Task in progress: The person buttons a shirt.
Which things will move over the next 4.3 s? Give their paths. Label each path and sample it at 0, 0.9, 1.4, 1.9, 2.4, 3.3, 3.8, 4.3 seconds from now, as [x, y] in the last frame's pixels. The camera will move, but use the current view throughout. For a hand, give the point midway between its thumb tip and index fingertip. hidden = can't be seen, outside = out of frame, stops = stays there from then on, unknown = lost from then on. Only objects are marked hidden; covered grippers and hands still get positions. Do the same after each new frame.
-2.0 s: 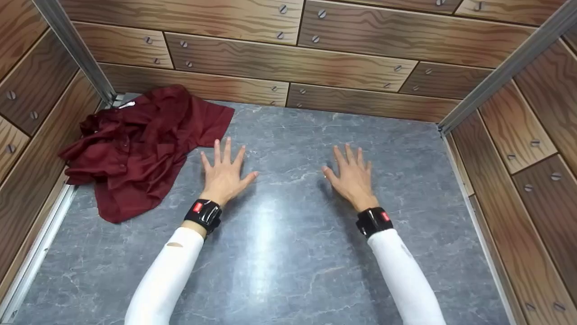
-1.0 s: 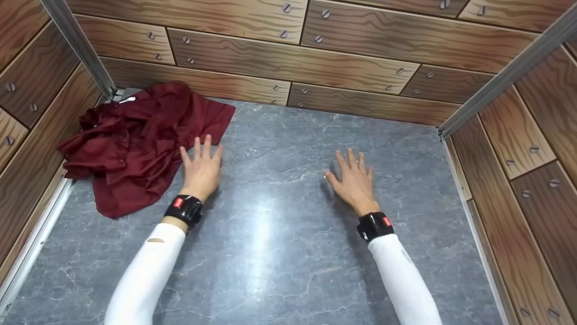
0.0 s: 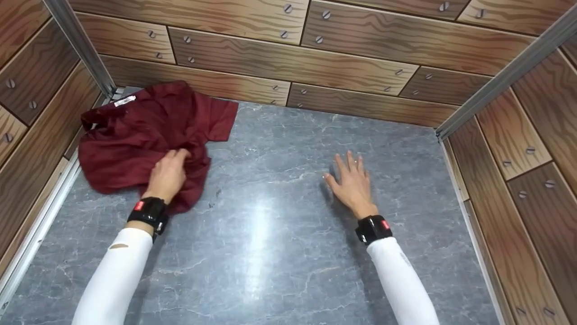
dark red short-sleeved shirt: [151, 144] [236, 170] [266, 184] [277, 195] [279, 199] [280, 203] stops
left hand: [197, 167] [285, 207] [307, 225] [285, 180] [226, 156] [220, 151] [216, 168] [245, 154]
right hand: [339, 169] [329, 170] [312, 179] [330, 191] [348, 182] [374, 171] [380, 176] [359, 163]

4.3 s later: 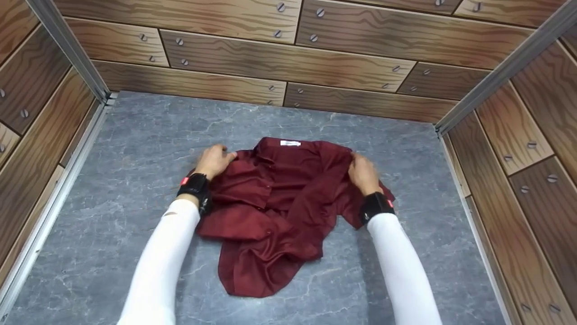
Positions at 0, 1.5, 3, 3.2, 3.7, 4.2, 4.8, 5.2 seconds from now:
left hand: [242, 157] [253, 192] [271, 168] [289, 167] [296, 148] [278, 162] [210, 172] [213, 159]
right hand: [358, 161] [358, 187] [346, 168] [348, 168] [364, 171] [314, 167] [375, 189] [380, 169]

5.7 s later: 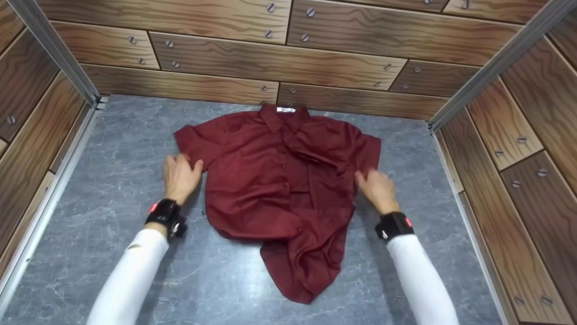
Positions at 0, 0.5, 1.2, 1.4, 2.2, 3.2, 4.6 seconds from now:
dark red short-sleeved shirt: [284, 186] [285, 185] [284, 168] [284, 168] [284, 168] [283, 171] [283, 183]
left hand: [208, 167] [230, 194] [238, 168] [265, 182] [277, 186] [295, 216] [267, 181]
right hand: [366, 181] [357, 192] [347, 175] [321, 186] [334, 176] [330, 183] unknown

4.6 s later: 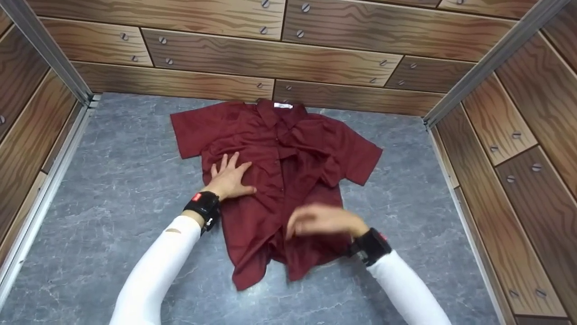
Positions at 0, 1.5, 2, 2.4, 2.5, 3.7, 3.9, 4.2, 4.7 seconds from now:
dark red short-sleeved shirt: [279, 181] [280, 181] [280, 182] [278, 183] [278, 183] [279, 188] [279, 189] [293, 187] [294, 186]
left hand: [264, 179] [291, 174] [286, 171] [245, 182] [237, 183] [221, 192] [228, 188] [234, 184] [238, 174]

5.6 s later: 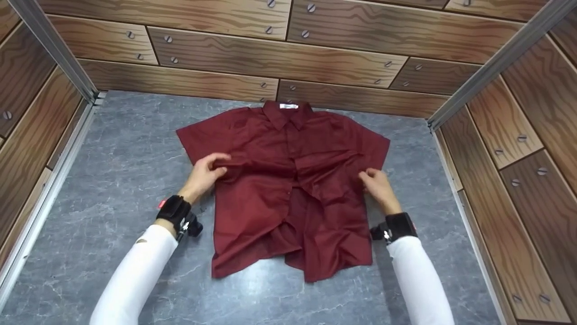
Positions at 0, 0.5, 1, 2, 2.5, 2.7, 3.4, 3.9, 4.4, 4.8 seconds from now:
left hand: [238, 165] [236, 146] [278, 196] [274, 189] [274, 192] [277, 194] [292, 221] [301, 190] [302, 192] [258, 175]
right hand: [368, 180] [369, 152] [324, 184] [285, 196] [286, 197] [290, 201] [316, 189] [316, 191] [313, 187] [357, 174]

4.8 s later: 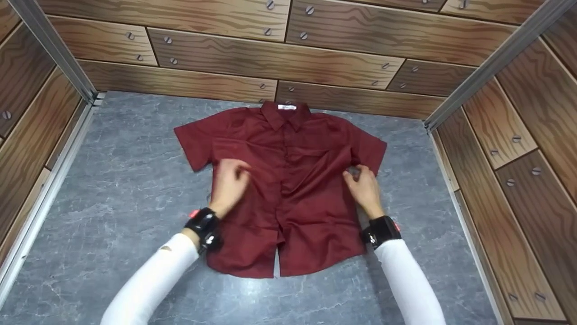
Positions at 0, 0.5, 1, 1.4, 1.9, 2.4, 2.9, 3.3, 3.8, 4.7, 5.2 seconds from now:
dark red short-sleeved shirt: [285, 182] [284, 183] [284, 183] [284, 183] [281, 204] [282, 205] [282, 204] [283, 195] [284, 187] [281, 178] [281, 167]
left hand: [257, 175] [233, 175] [233, 172] [227, 172] [221, 186] [224, 189] [225, 197] [225, 177] [220, 165] [221, 151] [226, 143]
right hand: [355, 175] [354, 181] [355, 185] [355, 187] [361, 207] [360, 206] [359, 205] [365, 185] [380, 176] [369, 155] [368, 150]

